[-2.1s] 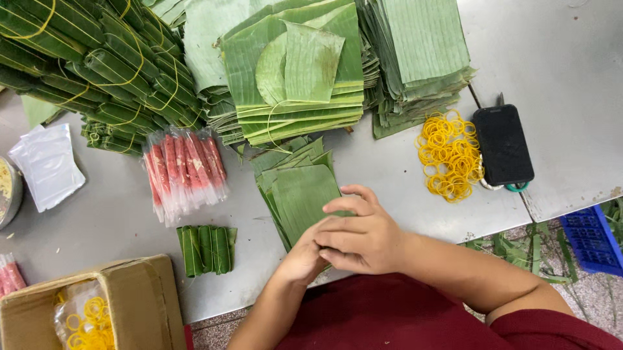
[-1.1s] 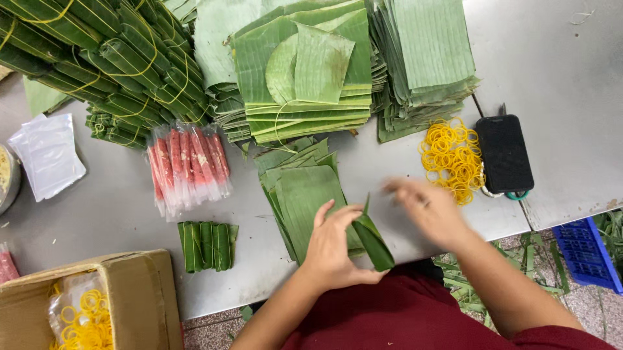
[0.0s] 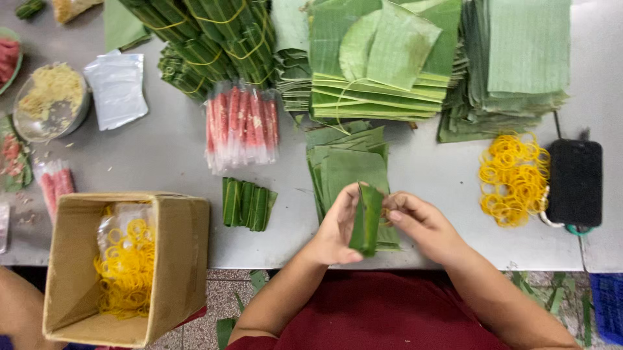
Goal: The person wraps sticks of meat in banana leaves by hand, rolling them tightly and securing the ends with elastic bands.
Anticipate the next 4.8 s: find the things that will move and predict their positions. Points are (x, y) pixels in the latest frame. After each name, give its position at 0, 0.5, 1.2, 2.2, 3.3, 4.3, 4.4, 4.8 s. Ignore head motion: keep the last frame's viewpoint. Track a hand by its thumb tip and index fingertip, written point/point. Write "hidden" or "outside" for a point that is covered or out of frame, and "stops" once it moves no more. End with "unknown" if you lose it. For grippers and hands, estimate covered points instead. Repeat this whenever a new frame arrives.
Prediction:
banana leaf roll: (367, 221) (331, 215) (340, 222) (348, 210) (268, 201) (257, 208) stops
yellow rubber band: (384, 212) (354, 216) (342, 223) (343, 210) hidden hidden hidden hidden
pale banana leaf pieces: (391, 47) (391, 47) (391, 47) (391, 47) (390, 30) (304, 148) (225, 153) (286, 173)
large banana leaf: (327, 41) (327, 41) (327, 41) (327, 41) (369, 49) (389, 146) (456, 149) hidden
left hand: (367, 263)/(371, 187) (327, 245)/(344, 186) (342, 264)/(344, 184) (365, 244)/(337, 177) (282, 226)/(281, 205) (287, 149)/(289, 135) (221, 149)/(240, 133) (299, 185)/(316, 149)
right hand: (394, 211)/(393, 210) (369, 209)/(365, 207) (356, 259)/(362, 254) (360, 231)/(350, 202) (396, 60)/(416, 60) (382, 191)/(373, 170) (404, 196)/(407, 174) (445, 159)/(447, 133)

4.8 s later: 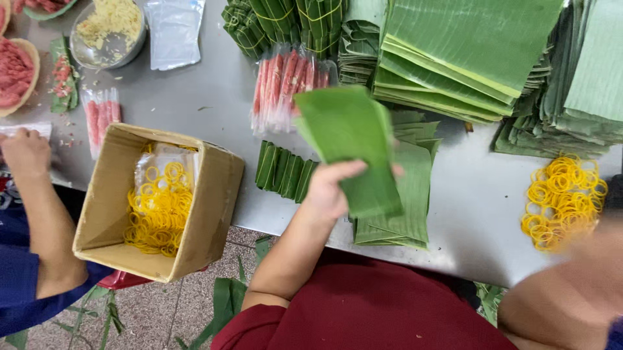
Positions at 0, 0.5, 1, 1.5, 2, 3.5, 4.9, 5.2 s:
pale banana leaf pieces: (352, 148) (393, 230) (407, 189) (404, 181) (429, 193) (404, 178) (407, 177) (408, 174)
left hand: (360, 164)/(384, 131) (379, 190)/(404, 190) (401, 188)/(397, 158) (389, 182)/(400, 180) (412, 224)/(426, 201) (274, 65)/(273, 65) (388, 210)/(389, 190) (403, 181)/(401, 171)
right hand: (513, 174)/(522, 147) (410, 238)/(398, 220) (420, 190)/(410, 186) (431, 196)/(427, 193) (423, 190)/(427, 176) (390, 209)/(382, 189) (409, 215)/(415, 197) (412, 197)/(414, 182)

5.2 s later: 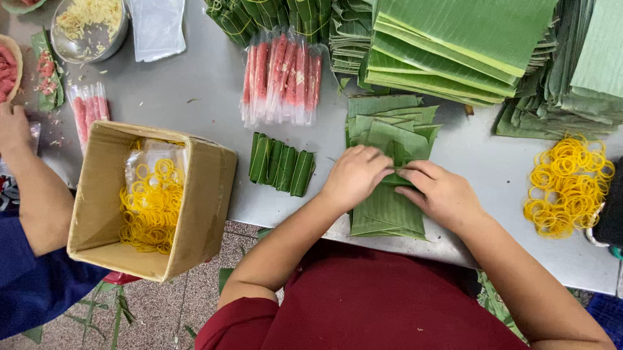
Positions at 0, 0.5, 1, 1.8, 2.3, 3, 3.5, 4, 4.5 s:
banana leaf roll: (394, 177) (395, 169) (394, 183) (395, 174) (392, 149) (384, 185) (403, 189) (405, 210) (391, 190)
left hand: (392, 175)/(389, 165) (384, 194)/(388, 180) (384, 190)/(387, 178) (388, 183)/(388, 169) (384, 159)/(388, 136) (390, 193)/(390, 163) (390, 230)/(388, 157) (388, 211)/(408, 183) (396, 232)/(383, 161)
right hand: (401, 190)/(402, 175) (401, 183)/(399, 165) (402, 193)/(400, 180) (398, 185)/(397, 168) (398, 161)/(396, 140) (392, 219)/(387, 184) (400, 221)/(395, 178) (396, 216)/(390, 201) (425, 193)/(421, 166)

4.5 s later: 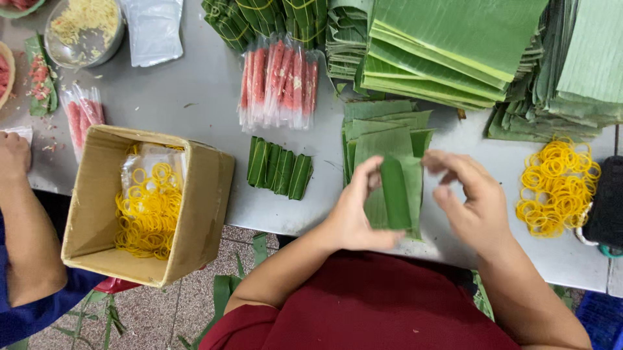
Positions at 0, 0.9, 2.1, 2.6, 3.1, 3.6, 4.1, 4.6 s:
banana leaf roll: (395, 193) (428, 207) (397, 190) (396, 184) (395, 206) (404, 212) (334, 190) (282, 175)
yellow rubber band: hidden hidden (399, 190) (412, 194) (424, 198) (411, 235) hidden hidden
large banana leaf: (458, 31) (458, 31) (458, 31) (458, 31) (458, 31) (458, 31) (458, 31) (479, 17)
left hand: (400, 235)/(387, 165) (417, 236)/(420, 186) (397, 221)/(388, 158) (381, 196)/(390, 152) (408, 236)/(381, 174) (403, 250)/(411, 177) (339, 222)/(326, 160) (284, 195)/(284, 170)
right hand: (429, 197)/(424, 171) (441, 202)/(433, 185) (423, 215)/(418, 212) (399, 233)/(402, 223) (410, 209)/(397, 183) (431, 210)/(403, 189) (438, 109)/(443, 109) (506, 28)/(507, 29)

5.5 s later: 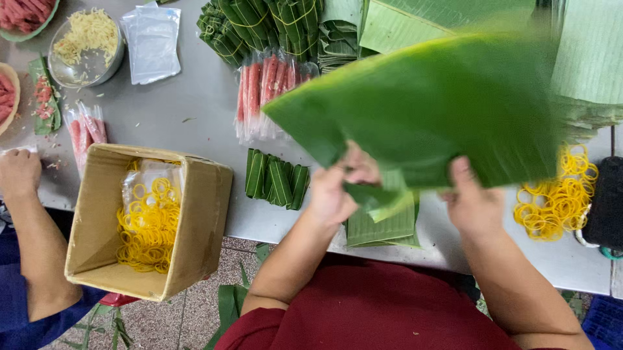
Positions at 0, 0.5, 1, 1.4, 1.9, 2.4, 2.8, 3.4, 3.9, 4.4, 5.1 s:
large banana leaf: (428, 112) (440, 88) (356, 116) (312, 110) (289, 104) (407, 159) (440, 130) (381, 171) (374, 165) (374, 187) (381, 187)
torn banana leaf strips: hidden (275, 137) (266, 118) (213, 106) (211, 114) (331, 115) (274, 173) (303, 170) (358, 190) (327, 155) (388, 236)
left hand: (342, 163)/(351, 151) (291, 144)/(307, 127) (322, 148)/(321, 131) (282, 137)/(268, 115) (285, 130)/(276, 115) (354, 170)/(361, 152) (288, 177)/(285, 159) (312, 176)/(327, 150) (374, 212)/(360, 167) (328, 175)/(340, 154) (391, 232)/(394, 226)
right hand: (462, 164)/(458, 149) (472, 154)/(485, 128) (434, 202)/(440, 196) (497, 211)/(492, 193) (463, 220)/(446, 218) (448, 192)/(445, 171) (466, 144)/(460, 141) (395, 185)/(417, 168) (385, 218)/(386, 195) (395, 192)/(411, 161) (401, 222)/(408, 197)

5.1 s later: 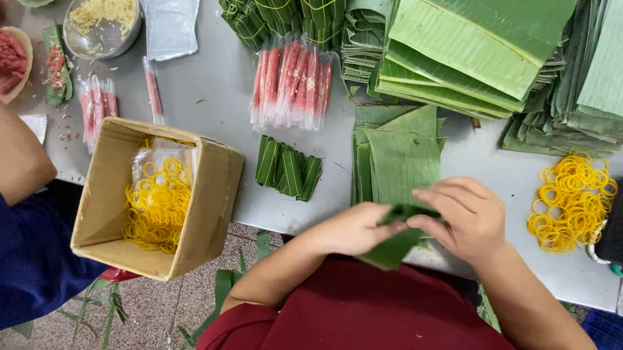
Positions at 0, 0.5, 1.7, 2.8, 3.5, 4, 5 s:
large banana leaf: (404, 167) (404, 167) (404, 167) (404, 167) (404, 167) (404, 167) (431, 146)
torn banana leaf strips: (397, 233) (443, 169) (398, 173) (398, 174) (399, 196) (406, 195) (399, 161)
left hand: (402, 229)/(404, 225) (360, 154)/(352, 144) (369, 181)/(375, 186) (388, 190)/(387, 176) (395, 237)/(393, 228) (401, 201)/(398, 191) (395, 172)/(394, 148)
right hand: (414, 220)/(424, 196) (466, 172)/(458, 165) (422, 192)/(411, 199) (407, 192)/(407, 176) (413, 218)/(406, 195) (410, 217)/(411, 199) (417, 174)/(408, 150)

